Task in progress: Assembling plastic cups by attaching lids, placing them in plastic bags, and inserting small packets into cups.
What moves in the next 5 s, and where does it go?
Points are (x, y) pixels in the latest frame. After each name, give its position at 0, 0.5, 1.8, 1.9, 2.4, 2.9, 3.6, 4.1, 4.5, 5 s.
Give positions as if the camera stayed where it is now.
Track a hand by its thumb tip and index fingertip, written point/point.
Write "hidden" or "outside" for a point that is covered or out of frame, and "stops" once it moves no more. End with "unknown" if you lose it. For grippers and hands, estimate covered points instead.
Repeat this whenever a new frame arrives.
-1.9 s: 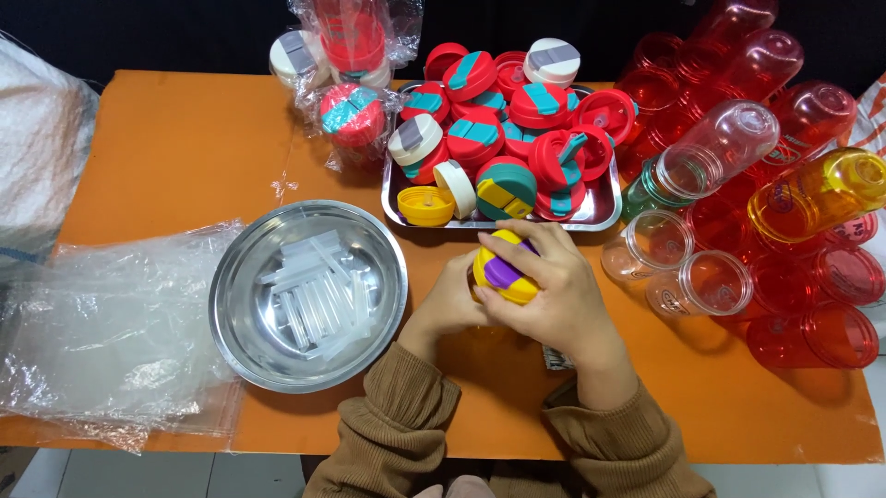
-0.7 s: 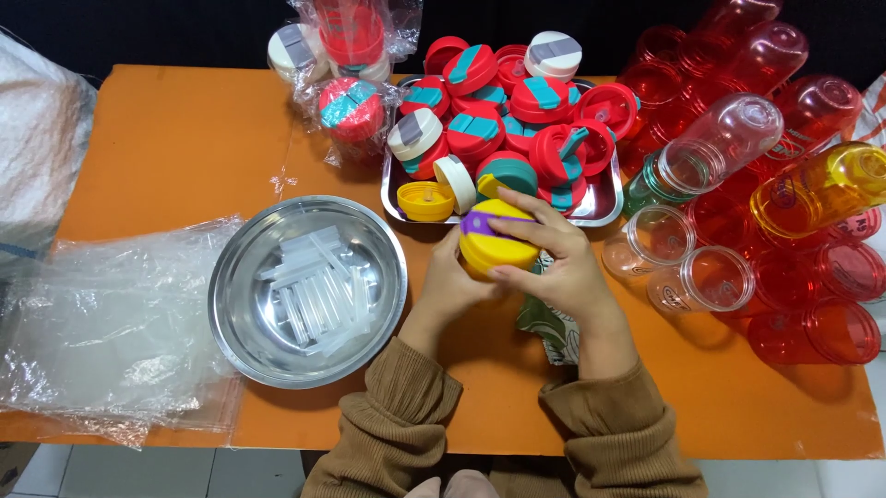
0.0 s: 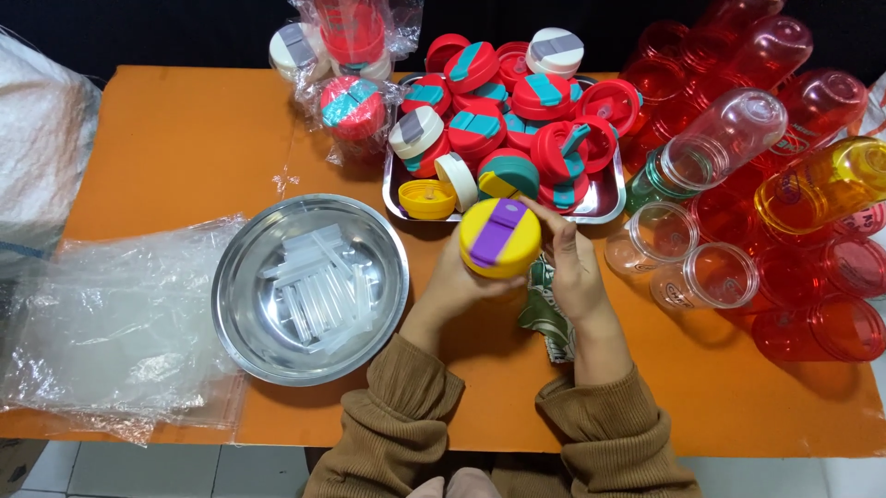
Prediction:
yellow lid with purple flap: (500, 235) (504, 275) (508, 264) (509, 262) (528, 243) (498, 254) (497, 261) stops
translucent yellow cup: (494, 277) (498, 330) (495, 320) (496, 318) (510, 291) (500, 287) (489, 283) stops
left hand: (523, 292)/(495, 221) (495, 333)/(519, 265) (500, 310)/(515, 247) (503, 306)/(521, 255) (448, 255)/(503, 217) (471, 234)/(479, 225) (457, 251)/(456, 229) (200, 339)/(195, 327) (201, 360)/(167, 358) (181, 363)/(178, 365)
right hand: (570, 224)/(518, 199) (538, 315)/(487, 229) (527, 306)/(499, 230) (509, 294)/(504, 232) (501, 286)/(540, 222) (474, 304)/(515, 221) (483, 303)/(537, 218) (284, 348)/(279, 335) (207, 373)/(180, 357) (211, 354)/(200, 347)

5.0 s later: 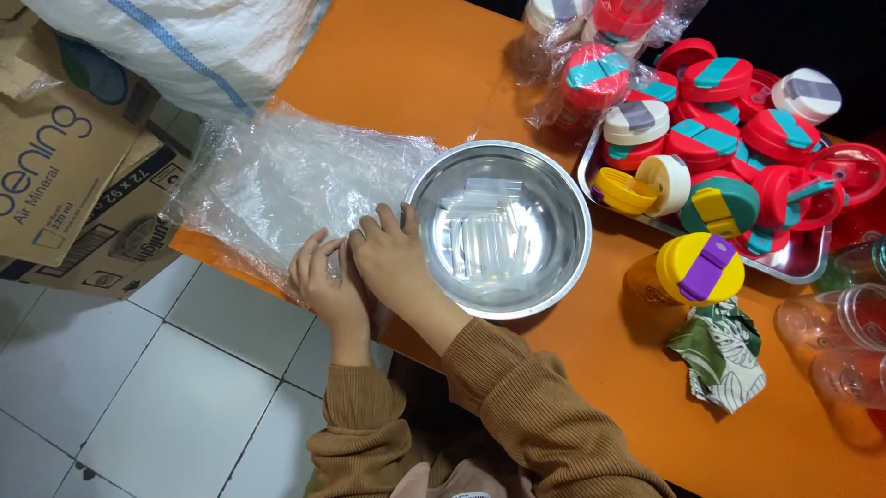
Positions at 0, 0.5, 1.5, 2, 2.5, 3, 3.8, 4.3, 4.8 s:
yellow lid with purple flap: (702, 268) (702, 268) (702, 268) (702, 268) (702, 268) (702, 268) (694, 269) (739, 302) outside
translucent yellow cup: (652, 279) (652, 279) (652, 279) (652, 279) (652, 279) (652, 279) (645, 286) (671, 295) (788, 282)
clear plastic bag: (298, 198) (317, 191) (703, 273) (702, 275) (707, 264) (787, 270) (645, 220) (659, 228) (655, 256)
left hand: (347, 242)/(345, 243) (314, 269)/(289, 241) (638, 275)/(638, 260) (585, 233)/(580, 242) (589, 253)/(596, 273) (626, 273)/(609, 262) (647, 244)/(645, 244) (652, 256)/(645, 250) (666, 283)/(660, 272)
right hand: (365, 246)/(359, 235) (404, 235)/(398, 221) (837, 247)/(833, 248) outside/(874, 306) outside/(855, 316) outside (679, 305)/(701, 238) (694, 327)/(758, 267) outside

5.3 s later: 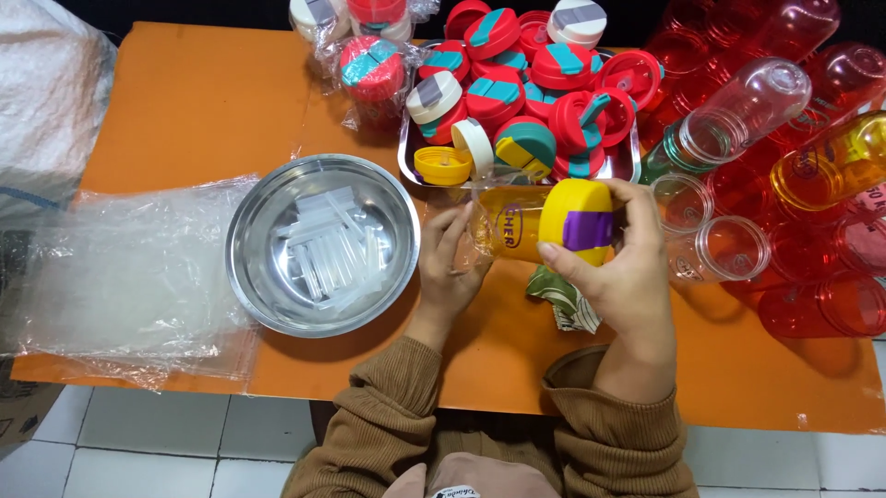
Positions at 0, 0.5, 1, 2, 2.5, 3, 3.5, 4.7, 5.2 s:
yellow lid with purple flap: (579, 224) (546, 227) (519, 229) (509, 236) (504, 237) (504, 237) (506, 222) (502, 202) (504, 209)
translucent yellow cup: (514, 224) (502, 238) (490, 258) (500, 272) (496, 273) (496, 273) (498, 260) (499, 240) hidden
clear plastic bag: (482, 221) (487, 232) (484, 255) (502, 260) (501, 253) (501, 242) (502, 230) (501, 211) (504, 214)
left hand: (491, 251)/(466, 208) (520, 253)/(494, 211) (531, 283)/(497, 208) (475, 218)/(477, 208) (496, 224)/(473, 218) (468, 220)/(473, 198) (487, 231)/(466, 241) (488, 230)/(472, 199) (494, 245)/(468, 196)
right hand: (546, 246)/(599, 188) (504, 252)/(566, 190) (533, 220)/(547, 203) (529, 209)/(527, 204) (513, 207)/(523, 209) (526, 212)/(531, 204) (531, 224)/(542, 226) (542, 241)/(524, 243) (510, 258)/(511, 258)

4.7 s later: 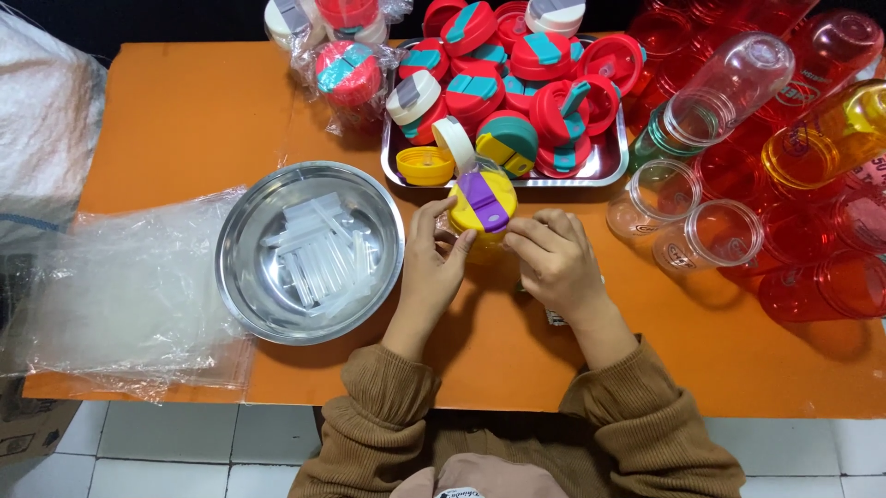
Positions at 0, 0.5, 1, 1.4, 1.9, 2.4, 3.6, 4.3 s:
yellow lid with purple flap: (483, 201) (487, 208) (486, 214) (484, 222) (489, 220) (485, 222) (501, 238) (488, 227)
translucent yellow cup: (482, 239) hidden hidden hidden (488, 262) (482, 263) (490, 278) (486, 262)
clear plastic bag: (483, 210) (487, 213) (486, 217) (484, 222) (489, 221) (492, 217) (497, 237) (489, 226)
left hand: (471, 230)/(453, 200) (479, 245)/(450, 196) (461, 259)/(445, 211) (476, 233)/(453, 209) (446, 205)/(456, 209) (435, 191)/(447, 194) (460, 247)/(468, 230) (502, 237)/(456, 172)
right hand: (526, 238)/(508, 241) (496, 256)/(496, 257) (481, 272)/(482, 267) (498, 247)/(523, 219) (533, 210)/(519, 211) (561, 185)/(548, 182) (504, 247)/(518, 190) (534, 202)/(537, 157)

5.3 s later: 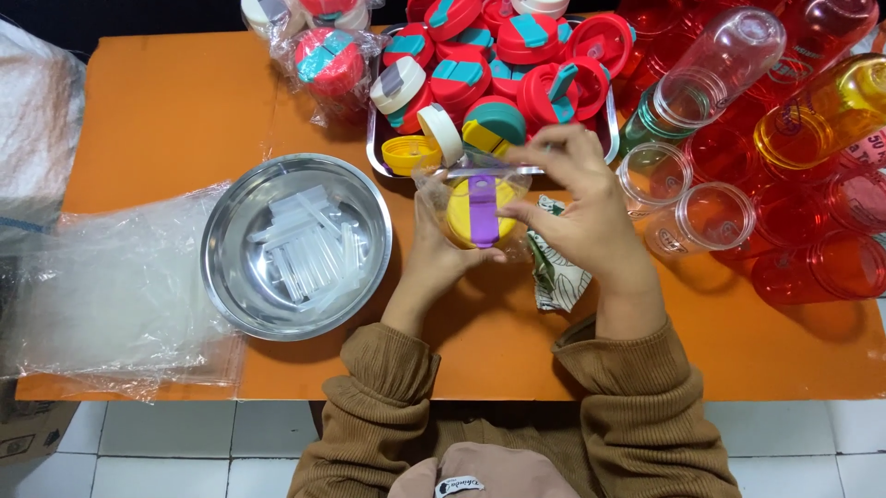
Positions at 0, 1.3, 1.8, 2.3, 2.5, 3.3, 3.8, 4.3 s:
left hand: (508, 264)/(442, 172) (500, 261)/(468, 176) (422, 198)/(459, 157) (451, 193)/(437, 186) (453, 188)/(451, 179) (448, 190)/(448, 187) (446, 193)/(455, 180) (427, 182)/(455, 202)
right hand: (496, 208)/(507, 154) (479, 238)/(490, 211) (510, 242)/(529, 152) (516, 205)/(536, 169) (506, 200)/(513, 188) (508, 177)/(501, 163) (490, 230)/(498, 168) (497, 211)/(505, 183)

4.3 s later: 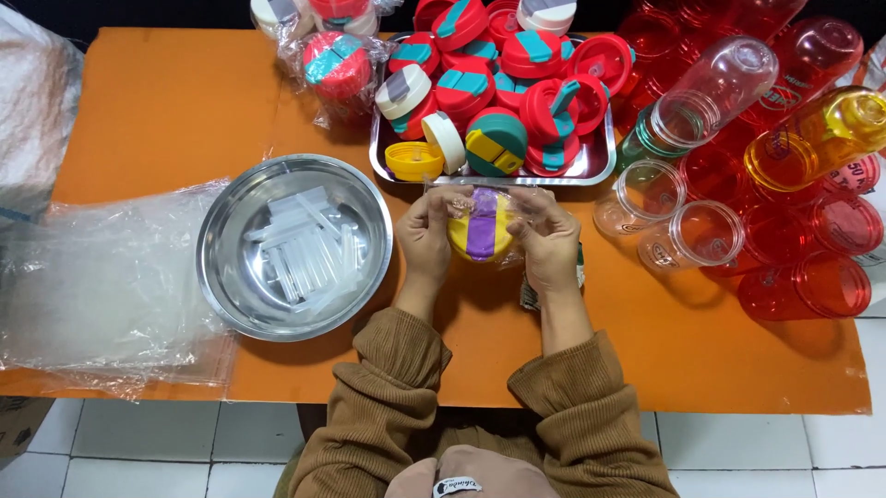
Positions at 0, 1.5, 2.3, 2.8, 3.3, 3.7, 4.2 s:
yellow lid with purple flap: (482, 223) (482, 223) (482, 223) (481, 233) (476, 240) (470, 234) (475, 203)
clear plastic bag: (483, 223) (483, 226) (481, 225) (483, 235) (481, 241) (476, 235) (479, 205)
left hand: (436, 190)/(462, 211) (469, 203)/(450, 228) (448, 187)/(434, 225) (437, 212)/(435, 234) (446, 215)/(446, 231) (439, 205)/(431, 217) (448, 208)/(460, 175)
right hand: (501, 222)/(510, 195) (514, 221)/(511, 230) (518, 182)/(514, 221) (510, 207)/(508, 224) (516, 212)/(525, 235) (476, 247)/(498, 203) (498, 194)/(501, 176)

